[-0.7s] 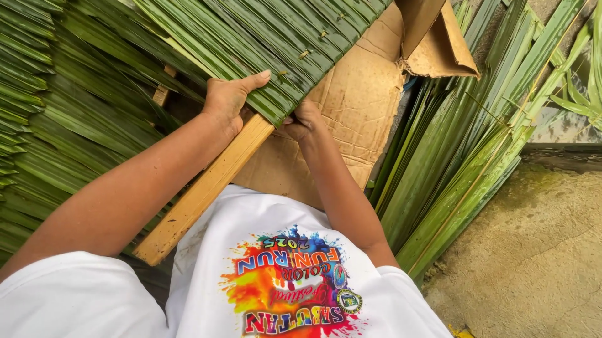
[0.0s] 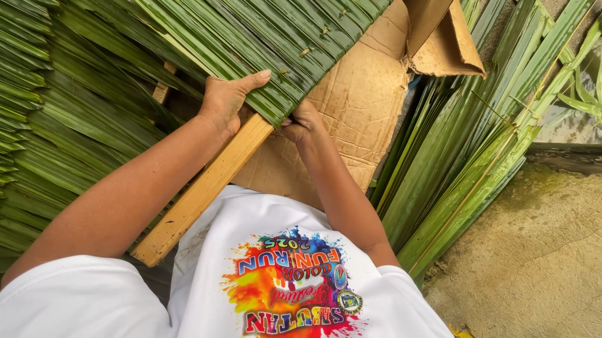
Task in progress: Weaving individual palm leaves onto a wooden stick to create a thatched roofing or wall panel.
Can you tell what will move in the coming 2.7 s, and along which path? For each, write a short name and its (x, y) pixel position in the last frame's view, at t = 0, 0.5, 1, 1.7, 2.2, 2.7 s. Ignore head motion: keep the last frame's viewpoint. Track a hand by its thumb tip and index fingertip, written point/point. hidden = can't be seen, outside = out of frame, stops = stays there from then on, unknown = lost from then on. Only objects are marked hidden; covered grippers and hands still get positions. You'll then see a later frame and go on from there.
woven palm leaf panel on a wooden stick: (273, 47) (272, 46) (274, 50) (278, 29) (273, 41) (272, 35)
left hand: (279, 64)/(241, 76) (277, 60)/(237, 71) (276, 71)/(240, 80) (280, 85)/(252, 92) (278, 78)/(265, 90) (270, 77)/(262, 91)
right hand: (267, 100)/(277, 93) (264, 109)/(273, 95) (261, 130)/(269, 110) (264, 109)/(263, 113) (255, 109)/(248, 118) (241, 109)/(238, 118)

